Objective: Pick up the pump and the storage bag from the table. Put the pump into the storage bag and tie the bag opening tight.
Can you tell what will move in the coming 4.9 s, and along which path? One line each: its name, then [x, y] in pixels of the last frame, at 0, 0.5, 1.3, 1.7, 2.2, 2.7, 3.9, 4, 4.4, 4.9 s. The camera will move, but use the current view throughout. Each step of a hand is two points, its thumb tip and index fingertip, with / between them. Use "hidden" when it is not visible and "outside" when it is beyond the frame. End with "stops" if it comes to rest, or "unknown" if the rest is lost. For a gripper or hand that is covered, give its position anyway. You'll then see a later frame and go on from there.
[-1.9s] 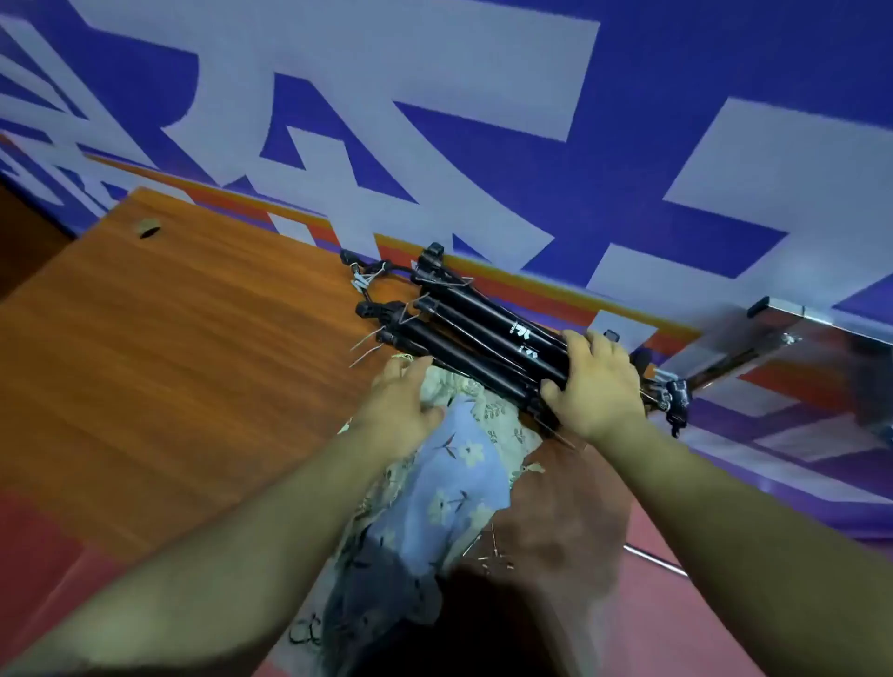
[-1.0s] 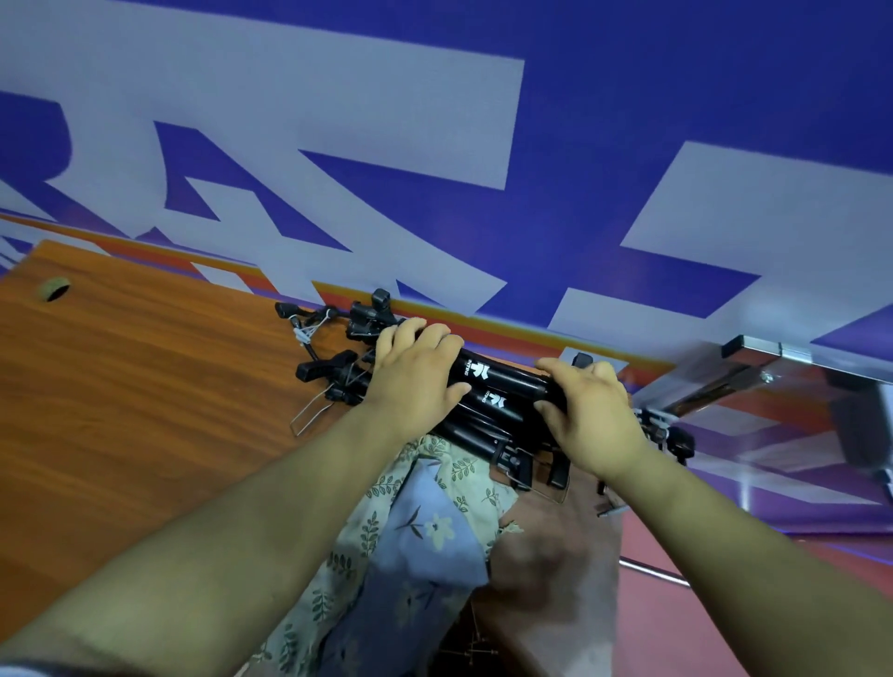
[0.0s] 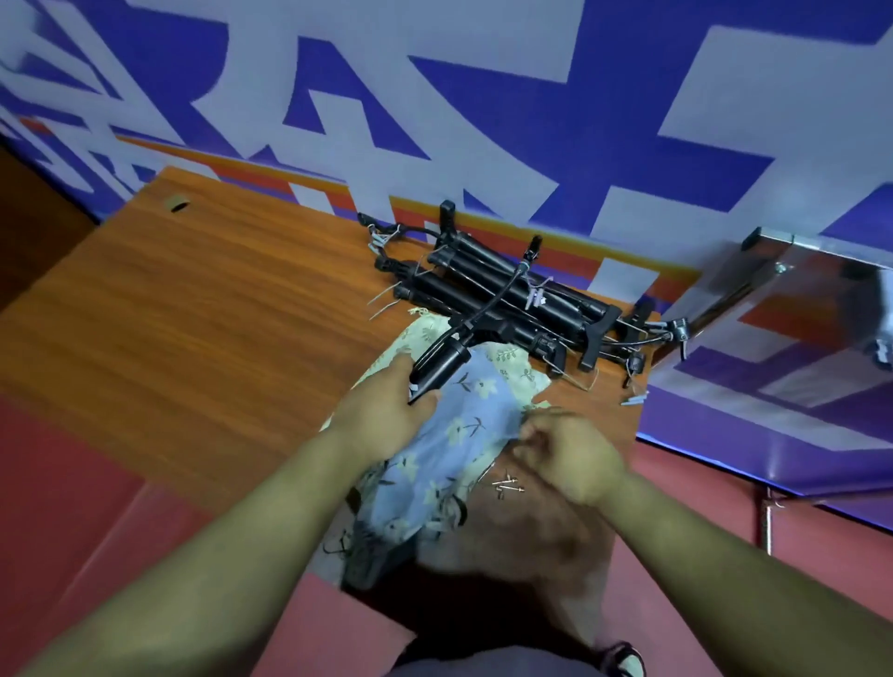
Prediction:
black hand pump with hose: [426, 377] [390, 427] [418, 417] [471, 389] [514, 392] [548, 415] outside outside [854, 600] [805, 630]
green leaf-print drawstring bag: [398, 360] [398, 360] [398, 360] [398, 360] [395, 363] [393, 384] outside outside [814, 602] [782, 618]
left hand: [436, 389]/[413, 383] [405, 432]/[385, 434] [441, 414]/[436, 380] [497, 367]/[498, 337] [423, 402]/[414, 404] [380, 336]/[377, 349] outside [881, 495]/[873, 496] [780, 521]/[772, 522] [803, 544]/[770, 518]
right hand: [518, 452]/[523, 449] [510, 468]/[507, 466] [527, 404]/[517, 397] [491, 312]/[495, 323] [490, 341]/[507, 347] [516, 362]/[534, 364] outside outside [835, 543]/[854, 519] [798, 564]/[803, 576]

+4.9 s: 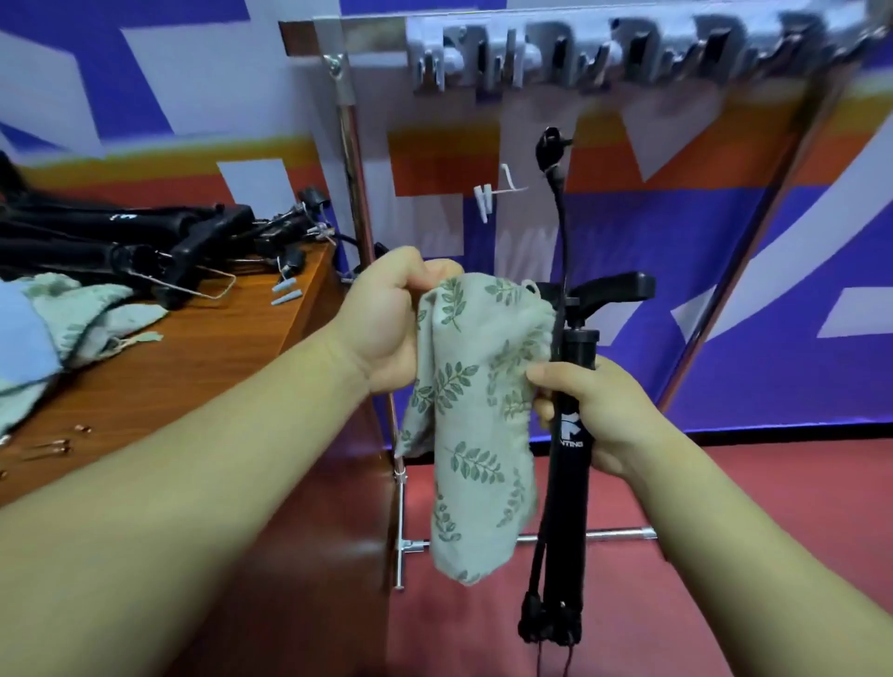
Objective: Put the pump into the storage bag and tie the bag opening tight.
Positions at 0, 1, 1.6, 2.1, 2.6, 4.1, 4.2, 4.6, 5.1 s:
black hand pump with hose: [569, 461] [639, 452] [632, 448] [644, 447] [664, 444] hidden [696, 220] [634, 270] [560, 376]
green leaf-print drawstring bag: [477, 419] [536, 436] [515, 464] [528, 414] [534, 429] [459, 450] [465, 461] [493, 455] [503, 464]
left hand: [447, 289]/[416, 293] [533, 334]/[541, 332] [545, 322]/[545, 325] [474, 311]/[473, 294] [483, 333]/[503, 312] [453, 405]/[495, 377] [445, 399]/[500, 365] [438, 378]/[478, 332] [475, 377]/[520, 325]
right hand: [523, 377]/[535, 387] [554, 346]/[553, 344] [547, 363]/[564, 363] [579, 351]/[590, 358] [619, 332]/[621, 331] unknown

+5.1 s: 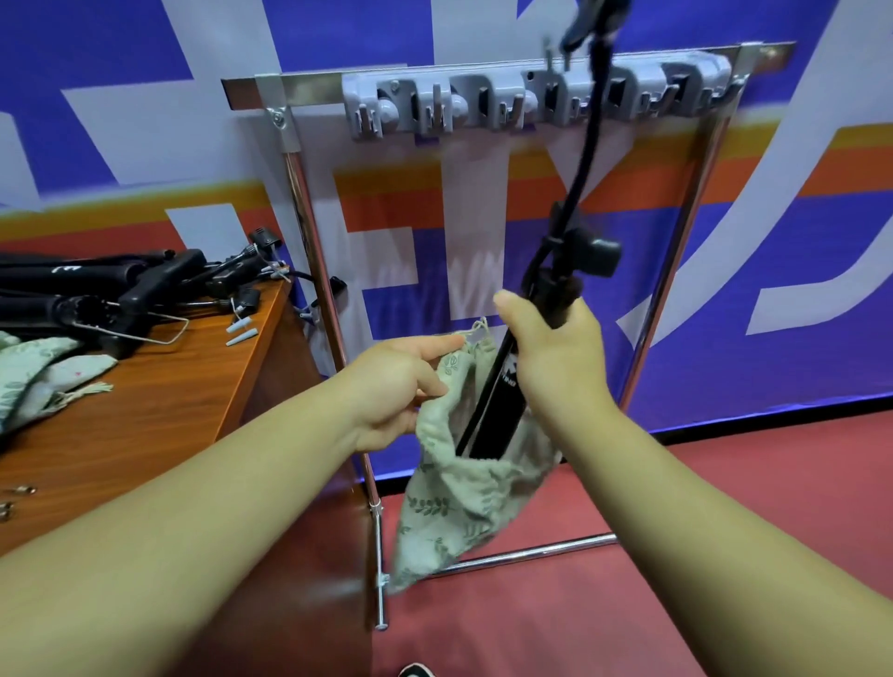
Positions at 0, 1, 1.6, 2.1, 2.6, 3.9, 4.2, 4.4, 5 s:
black hand pump with hose: [505, 391] [489, 461] [483, 438] [469, 442] [470, 446] hidden [469, 451] [471, 455] [472, 466]
green leaf-print drawstring bag: [463, 482] [486, 523] [495, 508] [474, 512] [473, 516] [506, 502] [496, 483] [498, 490] [504, 508]
left hand: [430, 399]/[469, 347] [481, 329]/[494, 362] [460, 326]/[447, 338] [443, 324]/[440, 352] [441, 331]/[440, 350] unknown
right hand: [503, 293]/[522, 317] [451, 422]/[470, 411] [532, 395]/[536, 406] [483, 447]/[463, 448] [502, 456]/[470, 432] [529, 399]/[517, 386] [558, 401]/[542, 389] [533, 393]/[514, 372] [547, 395]/[504, 362]

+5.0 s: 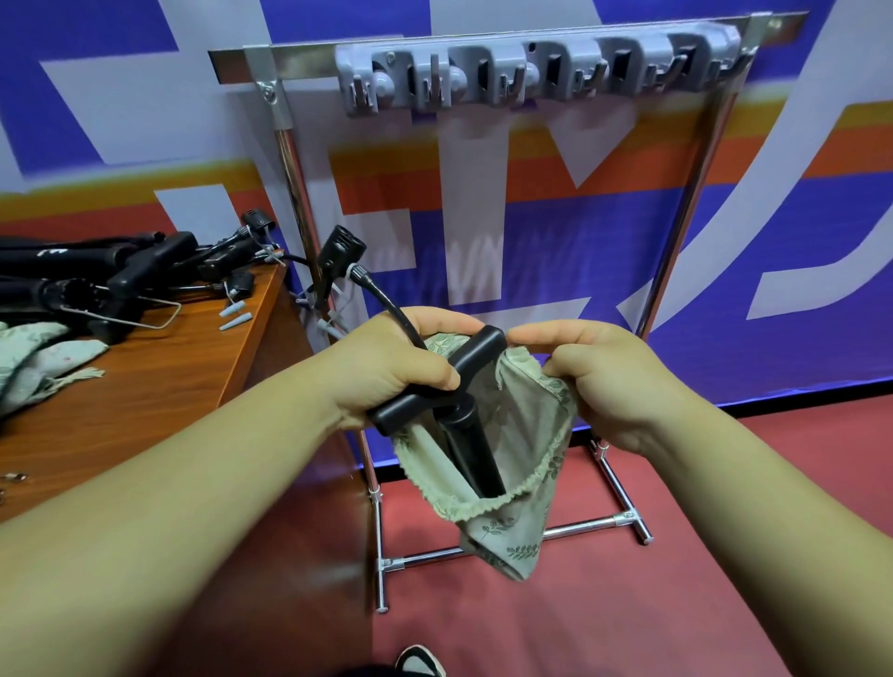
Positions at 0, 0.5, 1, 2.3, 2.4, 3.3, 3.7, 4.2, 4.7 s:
black hand pump with hose: [473, 449] [459, 453] [461, 452] [486, 430] [505, 407] [540, 387] [554, 382] [508, 415] [507, 405]
green leaf-print drawstring bag: [505, 491] [475, 485] [468, 498] [493, 485] [511, 469] [536, 453] [543, 459] [520, 473] [500, 508]
left hand: [454, 386]/[489, 337] [456, 391]/[481, 337] [471, 369]/[476, 335] [454, 324]/[455, 312] [452, 325]/[459, 322] [418, 370]/[424, 364] [436, 440]/[466, 427] [465, 412]/[469, 415] [459, 363]/[472, 367]
right hand: [549, 377]/[505, 344] [534, 326]/[532, 305] [486, 367]/[501, 352] [501, 350]/[502, 319] [518, 324]/[525, 295] [567, 316]/[573, 294] [590, 305]/[602, 282] [558, 334]/[550, 321] [564, 332]/[553, 322]

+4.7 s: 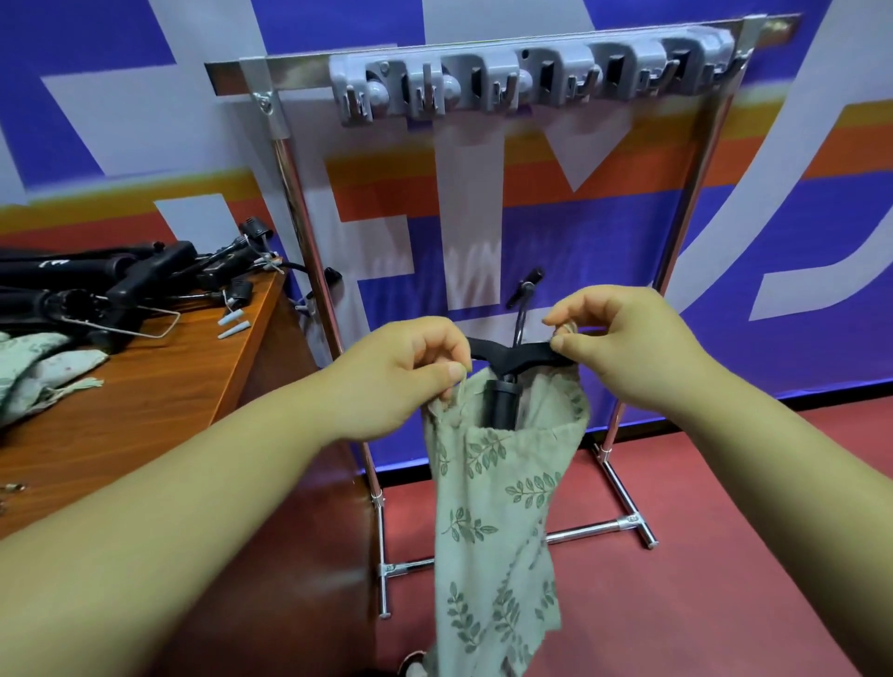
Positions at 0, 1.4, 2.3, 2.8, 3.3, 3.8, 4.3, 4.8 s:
black hand pump with hose: [502, 412] [466, 434] [492, 424] [481, 429] [471, 439] [480, 450] [481, 452] [487, 405]
green leaf-print drawstring bag: [495, 516] [424, 544] [489, 526] [449, 514] [472, 530] [479, 549] [461, 576] [455, 552]
left hand: [453, 371]/[466, 374] [466, 375]/[481, 360] [456, 398]/[477, 376] [448, 392]/[456, 369] [469, 386]/[497, 332] [485, 368]/[520, 347] [504, 372]/[526, 361] [487, 370]/[486, 380]
right hand: [559, 339]/[547, 329] [530, 354]/[516, 342] [532, 350]/[540, 336] [550, 371]/[541, 350] [524, 351]/[499, 327] [526, 346]/[513, 345] [519, 336]/[506, 319] [498, 398]/[522, 381]

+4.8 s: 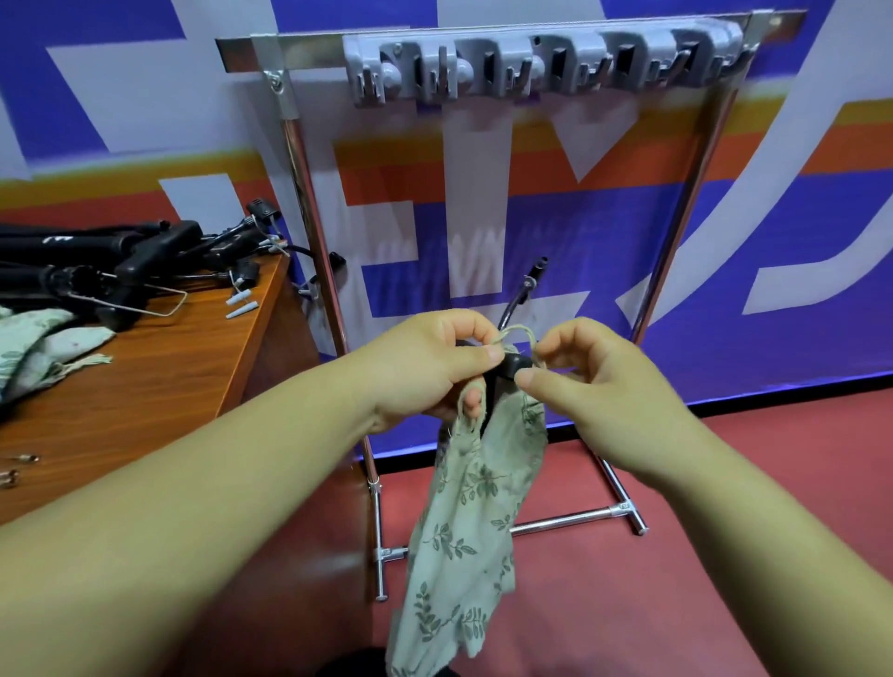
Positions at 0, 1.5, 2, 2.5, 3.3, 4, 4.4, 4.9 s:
black hand pump with hose: [500, 384] [479, 416] [473, 404] [486, 391] [470, 407] [493, 388] [469, 382] [506, 418]
green leaf-print drawstring bag: [467, 523] [498, 512] [479, 465] [502, 460] [466, 490] [515, 483] [459, 430] [530, 543]
left hand: [499, 351]/[498, 360] [493, 371]/[486, 389] [473, 351]/[474, 369] [479, 339]/[477, 358] [472, 348]/[479, 368] [481, 338]/[483, 359] [469, 349]/[472, 336] [484, 379]/[494, 339]
right hand: [511, 376]/[534, 361] [484, 326]/[484, 352] [523, 323]/[485, 307] [508, 343]/[495, 320] [464, 429]/[492, 374] [478, 409]/[487, 340] [510, 337]/[521, 319] [524, 351]/[531, 329]

